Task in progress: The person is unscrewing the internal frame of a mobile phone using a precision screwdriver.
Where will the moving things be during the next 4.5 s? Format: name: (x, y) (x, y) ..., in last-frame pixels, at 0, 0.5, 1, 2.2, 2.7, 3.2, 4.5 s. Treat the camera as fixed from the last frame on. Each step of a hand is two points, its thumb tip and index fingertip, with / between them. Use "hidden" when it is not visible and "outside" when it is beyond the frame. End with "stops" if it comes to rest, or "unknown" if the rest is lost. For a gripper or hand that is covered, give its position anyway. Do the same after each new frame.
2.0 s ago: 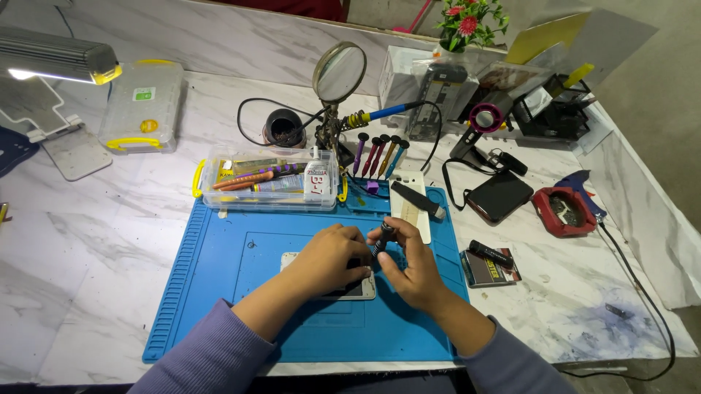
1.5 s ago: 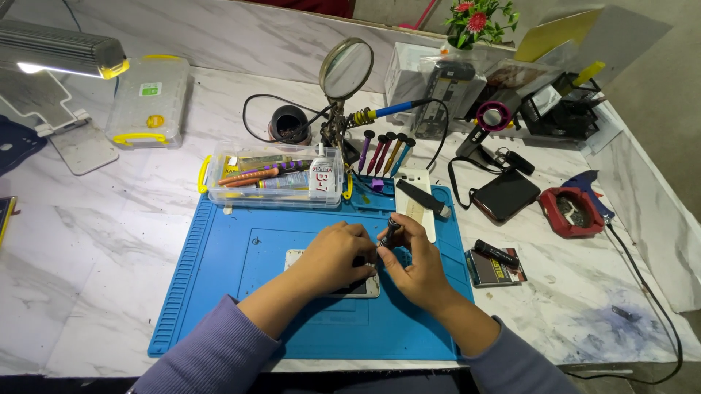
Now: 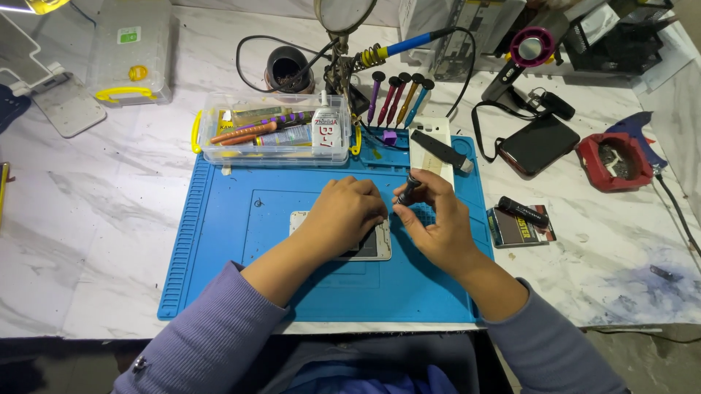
black precision screwdriver: (405, 193) (399, 196) (399, 203) (405, 193) (430, 184) (431, 184) (396, 212)
left hand: (380, 220)/(380, 215) (378, 222)/(381, 215) (379, 221)/(381, 214) (380, 227)/(382, 220) (383, 234)/(383, 226) (383, 237)/(382, 223) (362, 195)/(370, 188)
right hand: (399, 204)/(414, 171) (393, 209)/(406, 173) (391, 216)/(403, 184) (400, 202)/(411, 166) (424, 189)/(446, 155) (424, 188)/(447, 154) (389, 225)/(397, 190)

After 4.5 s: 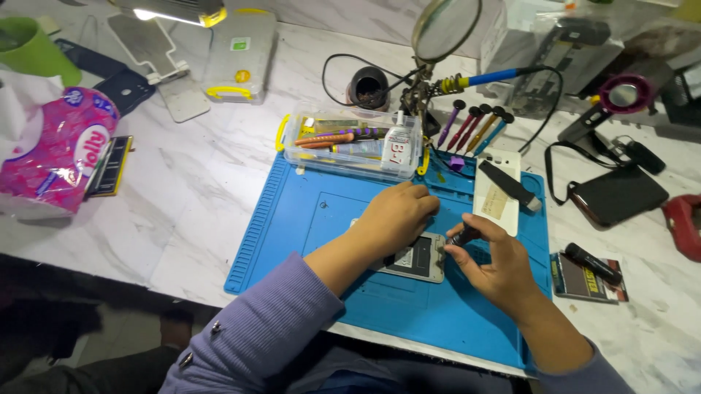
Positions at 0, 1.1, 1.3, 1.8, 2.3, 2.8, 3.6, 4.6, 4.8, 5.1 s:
black precision screwdriver: (460, 236) (464, 243) (466, 246) (467, 245) (467, 240) (466, 249) stops
left hand: (424, 215)/(433, 209) (431, 228)/(437, 224) (432, 227)/(437, 225) (435, 222)/(454, 204) (426, 228)/(448, 210) stops
right hand: (449, 248)/(465, 215) (444, 248)/(469, 220) (444, 251)/(467, 226) (449, 249)/(467, 225) (451, 245)/(471, 220) (450, 250)/(473, 231) stops

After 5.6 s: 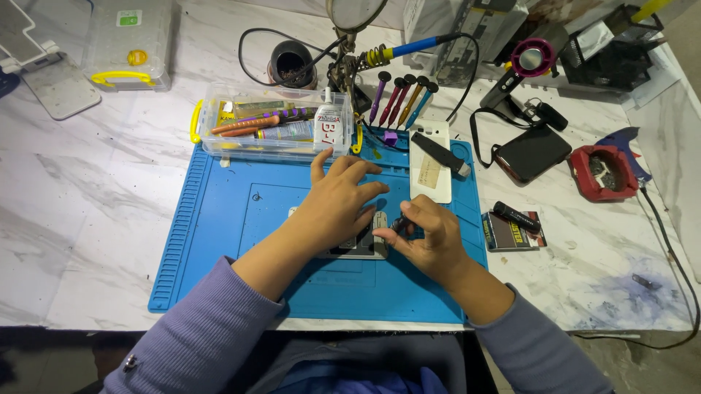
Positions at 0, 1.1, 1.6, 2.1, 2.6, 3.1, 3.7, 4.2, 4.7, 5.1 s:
black precision screwdriver: (400, 225) (386, 225) (385, 225) (392, 222) (388, 220) (388, 222) (389, 222) (392, 218) (393, 215) (398, 208)
left hand: (368, 208)/(382, 193) (377, 234)/(379, 226) (377, 236)/(378, 224) (377, 237)/(381, 222) (376, 239)/(380, 221) (377, 236)/(379, 222) (377, 237)/(382, 220) (380, 237)/(381, 220) (375, 232)/(380, 219) (376, 227)/(380, 222)
right hand: (381, 229)/(403, 205) (385, 233)/(382, 207) (383, 232)/(384, 203) (397, 224)/(390, 196) (384, 229)/(385, 198) (381, 236)/(385, 199) (381, 236)/(387, 199) (390, 228)/(388, 192) (395, 223)/(391, 189) (397, 224)/(401, 183)

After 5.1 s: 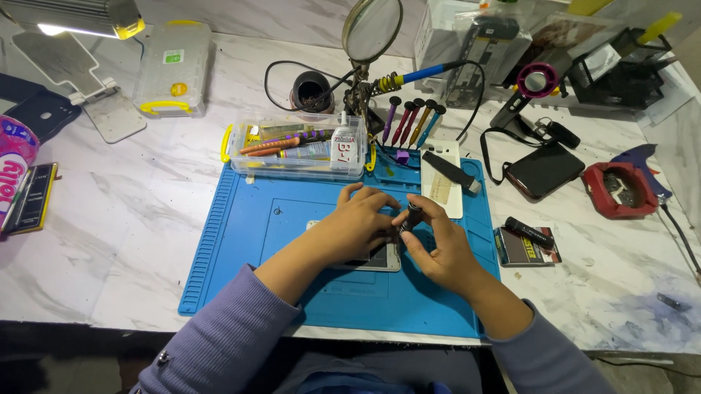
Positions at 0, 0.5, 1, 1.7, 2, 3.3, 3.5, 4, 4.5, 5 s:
black precision screwdriver: (407, 221) (423, 217) (413, 237) (402, 242) (403, 242) (408, 239) (409, 238) (402, 243) stops
left hand: (388, 240)/(392, 235) (398, 254)/(397, 249) (402, 230)/(397, 221) (385, 216)/(385, 211) (391, 246)/(401, 241) (403, 261)/(411, 243) (401, 260)/(410, 242) (400, 262)/(407, 245) (405, 266)/(411, 247) (378, 240)/(401, 229)
right hand: (407, 236)/(410, 197) (418, 228)/(431, 192) (409, 251)/(416, 214) (392, 257)/(397, 222) (393, 256)/(396, 221) (396, 250)/(404, 218) (398, 250)/(406, 217) (397, 255)/(399, 228) (414, 250)/(403, 239) (420, 242)/(407, 231)

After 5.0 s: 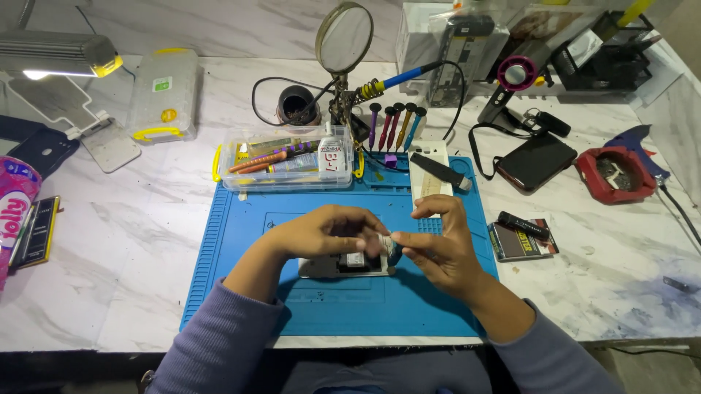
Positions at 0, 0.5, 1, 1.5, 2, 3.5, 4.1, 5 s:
black precision screwdriver: (394, 250) (393, 254) (392, 255) (394, 252) (394, 250) (387, 248) (390, 250) (429, 220)
left hand: (366, 247)/(388, 234) (382, 269)/(408, 255) (373, 252)/(394, 247) (369, 247)/(383, 248) (370, 245)/(391, 235) (374, 247)/(384, 237) (377, 269)/(381, 260) (386, 263)/(383, 264)
right hand: (407, 246)/(393, 236) (403, 250)/(391, 239) (402, 251)/(389, 241) (406, 248)/(392, 238) (405, 247)/(391, 235) (385, 258)/(380, 227) (393, 258)/(389, 223) (425, 231)/(448, 187)

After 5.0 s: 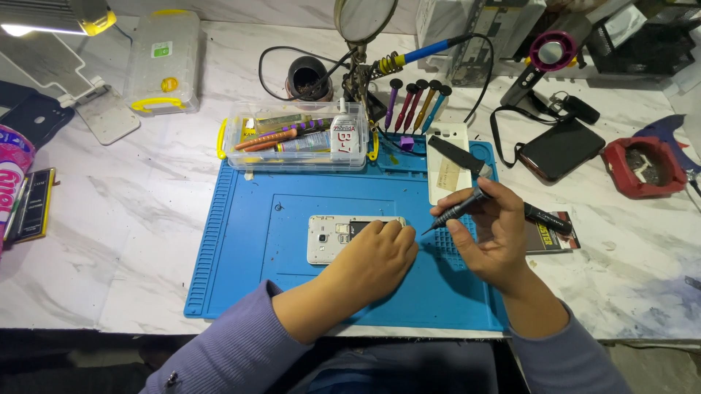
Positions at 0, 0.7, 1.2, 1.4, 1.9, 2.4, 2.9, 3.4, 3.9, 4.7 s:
black precision screwdriver: (455, 211) (442, 221) (446, 226) (442, 225) (441, 223) (444, 222) (454, 215) (452, 216) (448, 219) (454, 209)
left hand: (401, 252)/(397, 253) (395, 237)/(392, 231) (401, 251)/(406, 242) (402, 250)/(397, 250) (408, 245)/(404, 246) (405, 241)/(403, 238) (404, 249)/(408, 246) (407, 239)/(404, 239) (392, 209)/(383, 202) (374, 192)/(378, 183)
right hand: (448, 223)/(479, 176) (433, 235)/(456, 191) (440, 239)/(463, 193) (439, 240)/(456, 199) (439, 238)/(454, 192) (439, 234)/(456, 188) (443, 220)/(442, 201) (445, 222)/(452, 186) (443, 229)/(457, 181) (447, 221)/(473, 183)

